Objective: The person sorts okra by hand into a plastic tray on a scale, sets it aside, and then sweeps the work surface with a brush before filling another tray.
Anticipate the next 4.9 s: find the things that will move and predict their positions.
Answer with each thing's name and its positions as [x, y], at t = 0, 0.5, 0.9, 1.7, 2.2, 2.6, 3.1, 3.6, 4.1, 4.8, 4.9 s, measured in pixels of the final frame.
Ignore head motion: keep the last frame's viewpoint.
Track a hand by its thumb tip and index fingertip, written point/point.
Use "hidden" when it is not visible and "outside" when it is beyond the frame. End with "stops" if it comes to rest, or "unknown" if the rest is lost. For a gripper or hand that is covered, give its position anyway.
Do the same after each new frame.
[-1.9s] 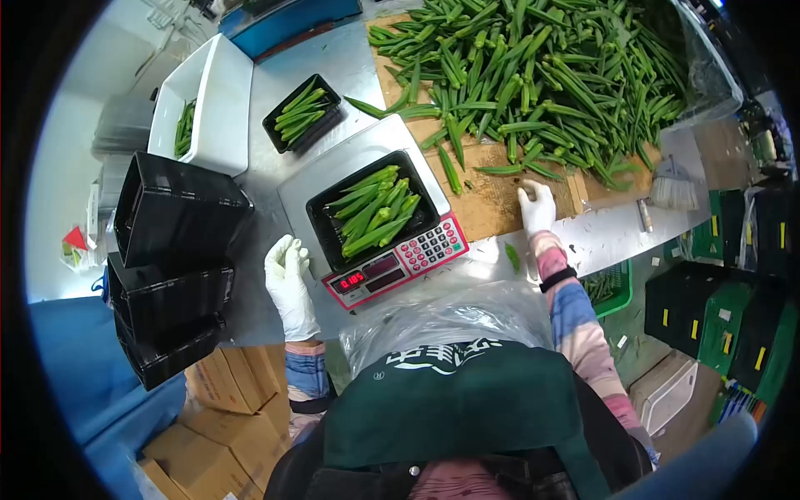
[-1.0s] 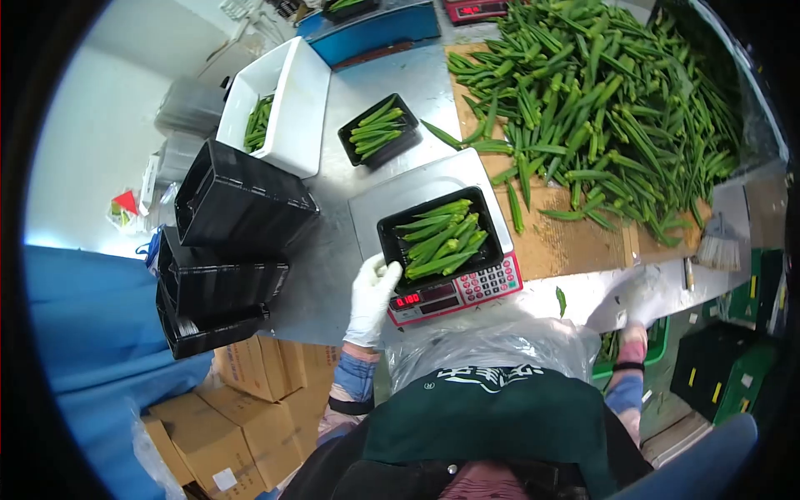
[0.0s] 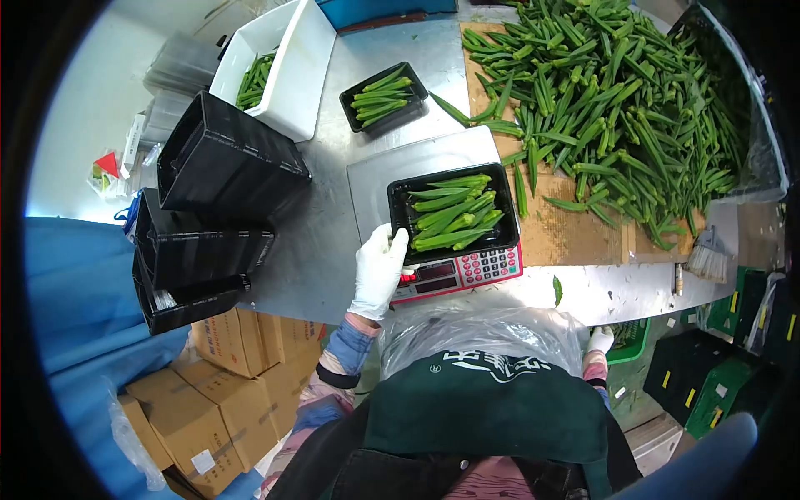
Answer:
black plastic tray: [452, 214] [391, 96] [381, 94] stops
black plastic tray: hidden hidden hidden [171, 125] [397, 203] stops
gray brush: [709, 257] [709, 257] [709, 257] [709, 257] [709, 257] [709, 257] [709, 257] [712, 259] [720, 280] [565, 278] [594, 305]
left hand: [405, 232]/[405, 227] [354, 113]/[356, 115] [309, 117]/[295, 95] [152, 144]/[158, 145] [433, 246]/[432, 233] [527, 212]/[542, 172] [594, 270]/[603, 240] [581, 287]/[579, 261] [579, 289]/[578, 265] [518, 342]/[530, 318] [513, 341]/[527, 318]
right hand: [597, 325]/[599, 317] [603, 331]/[603, 328] [602, 334]/[602, 332] [598, 334]/[599, 332] [600, 332]/[601, 330] [619, 317]/[616, 323] [667, 287]/[663, 291] [693, 233]/[712, 245] [726, 282]/[730, 283] [584, 309]/[598, 295] [605, 338]/[609, 329]

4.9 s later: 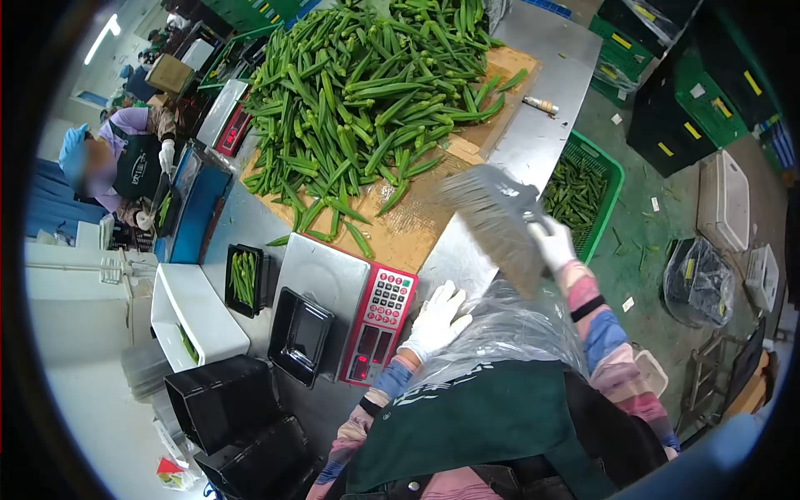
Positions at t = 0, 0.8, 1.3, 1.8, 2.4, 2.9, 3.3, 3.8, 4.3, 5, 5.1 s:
gray brush: [498, 219] [551, 66] [538, 78] stops
left hand: [467, 320]/[461, 294] [443, 236]/[438, 226] [397, 93]/[385, 66] [405, 130]/[397, 91] [452, 244]/[439, 192] [471, 256]/[446, 208] [467, 238]/[436, 195] [468, 276]/[444, 241] [441, 316]/[441, 305] [435, 281]/[428, 259] [434, 282]/[427, 260]
right hand: [530, 228]/[528, 216] [575, 94]/[572, 80] [415, 69]/[419, 52] [430, 112]/[418, 86] [469, 191]/[445, 167] [488, 163]/[460, 144] [481, 158]/[470, 152] [503, 201]/[475, 182] [510, 199]/[503, 196] [475, 234]/[471, 219] [480, 244]/[470, 228]

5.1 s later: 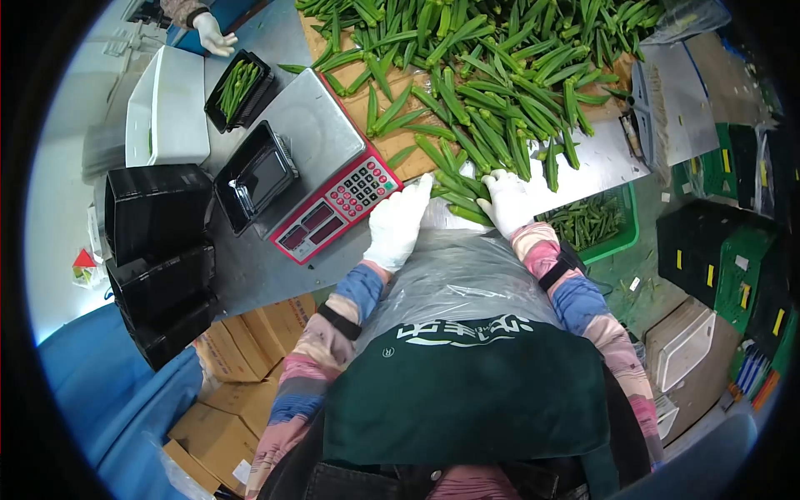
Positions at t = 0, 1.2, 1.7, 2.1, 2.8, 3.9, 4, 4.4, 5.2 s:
bunch of okra: [448, 191] [452, 217] [459, 131] [457, 118] [455, 100] [512, 139] [510, 130] [479, 144] [462, 149]
bunch of okra: [481, 194] [534, 203] [556, 166] [573, 144] [564, 92] [545, 141] [544, 145] [521, 143] [620, 206]
left hand: [417, 206]/[425, 181] [434, 226]/[438, 207] [443, 141]/[444, 120] [440, 132]/[439, 112] [478, 119]/[472, 120] [517, 160]/[502, 131] [525, 149]/[507, 131] [499, 131]/[508, 127] [470, 137]/[483, 130]
right hand: [484, 201]/[486, 181] [538, 218]/[541, 195] [549, 173]/[562, 158] [569, 155]/[586, 137] [563, 108]/[579, 88] [536, 138]/[526, 131] [536, 144]/[528, 136] [500, 164]/[512, 134] [605, 214]/[628, 200]

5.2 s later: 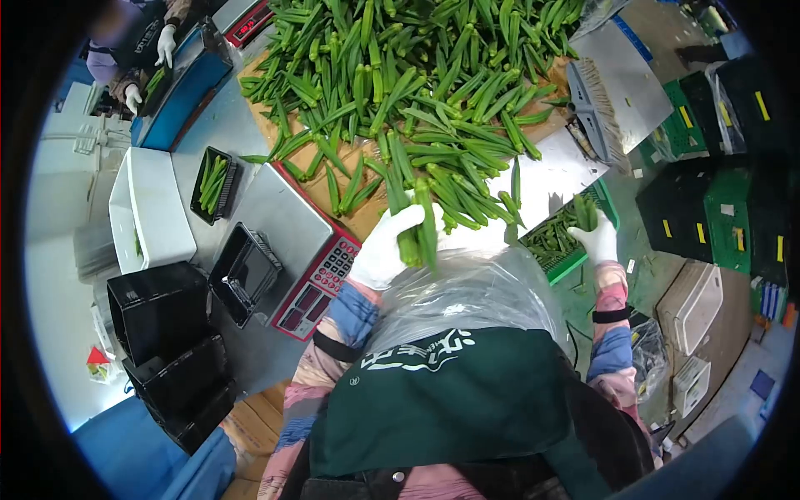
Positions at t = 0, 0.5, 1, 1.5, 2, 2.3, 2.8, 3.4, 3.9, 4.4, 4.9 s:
bunch of okra: [412, 222] [410, 253] [415, 242] [290, 237] [251, 260] [254, 257] [252, 258] [254, 256] [253, 257] [255, 255] [273, 235]
bunch of okra: [584, 214] [520, 174] [503, 202] [297, 220] [255, 255] [257, 252] [256, 254] [257, 252] [257, 253] [258, 251] [278, 236]
left hand: [417, 210]/[429, 196] [395, 242]/[434, 217] [398, 223]/[433, 204] [269, 244]/[261, 220] [259, 280]/[226, 254] [261, 282]/[231, 252] [262, 293]/[230, 259] [262, 291]/[229, 258] [255, 285]/[226, 257] [260, 281]/[229, 255] [281, 261]/[248, 230]
right hand: [571, 227]/[591, 206] [511, 188]/[529, 171] [508, 208]/[485, 187] [279, 229]/[285, 220] [235, 260]/[246, 267] [240, 267]/[250, 265] [243, 265]/[249, 266] [249, 262]/[254, 261] [250, 259]/[254, 254] [253, 255]/[254, 253] [407, 250]/[406, 244]

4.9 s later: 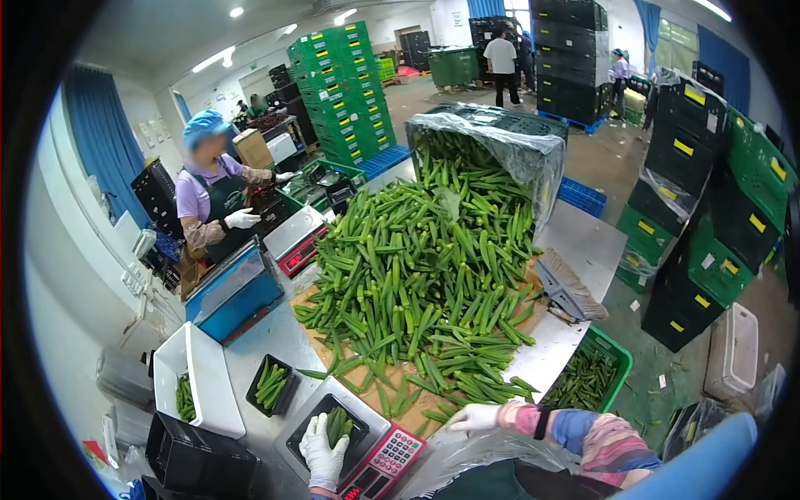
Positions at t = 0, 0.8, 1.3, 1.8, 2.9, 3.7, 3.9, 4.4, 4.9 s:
black plastic tray: [329, 432] [329, 432] [329, 432] [329, 432] [329, 432] [264, 387] [269, 386] [268, 382] [252, 347]
bunch of okra: [338, 426] [330, 434] [330, 434] [330, 434] [330, 434] [265, 389] [270, 388] [269, 383] [253, 347]
bunch of okra: [342, 427] [336, 437] [336, 437] [336, 437] [336, 437] [270, 390] [274, 390] [273, 384] [256, 348]
okra pod: hidden hidden [528, 371] [461, 403] hidden hidden hidden hidden hidden
left hand: [348, 443]/[321, 417] [342, 431]/[316, 411] [335, 438]/[305, 424] [437, 422]/[433, 409] [279, 463]/[275, 458] [253, 408]/[253, 404] [256, 404]/[255, 401] [260, 394]/[267, 392] [231, 361]/[221, 361]
right hand: [450, 429]/[447, 427] [582, 374]/[592, 361] [531, 384]/[529, 379] [475, 408]/[462, 408] [461, 416]/[454, 419] [454, 413]/[448, 416] stops

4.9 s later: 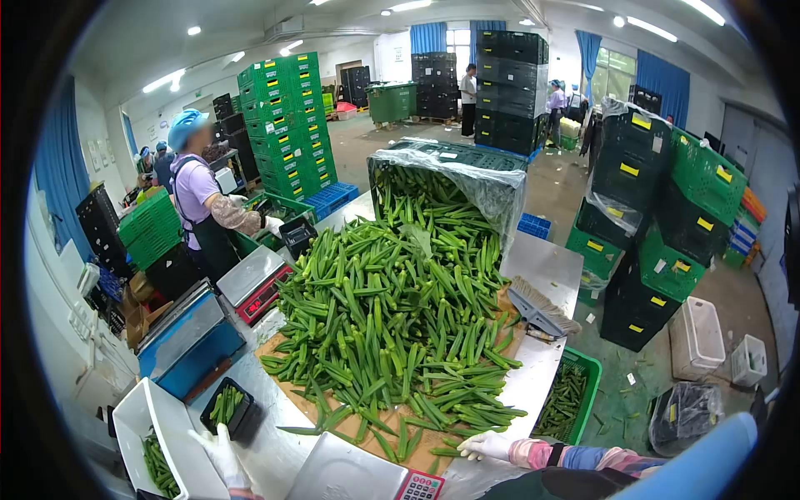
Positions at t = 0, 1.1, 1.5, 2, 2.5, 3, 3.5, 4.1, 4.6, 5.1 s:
black plastic tray: hidden hidden [237, 487] [347, 475] [323, 495] outside stops
bunch of okra: hidden hidden hidden [467, 440] [467, 440] [467, 440] [481, 432] [437, 452] [459, 444] [362, 472]
bunch of okra: hidden hidden hidden hidden [515, 388] [512, 400] [500, 406] [474, 427] [483, 426] [400, 473]
right hand: [464, 444]/[457, 449] [478, 453]/[471, 459] [483, 452]/[476, 457] [508, 407]/[504, 403] [510, 395]/[507, 387] [512, 410]/[508, 400] [508, 413]/[503, 395] [483, 436]/[479, 418] [478, 431]/[468, 428] [387, 473]/[382, 474]

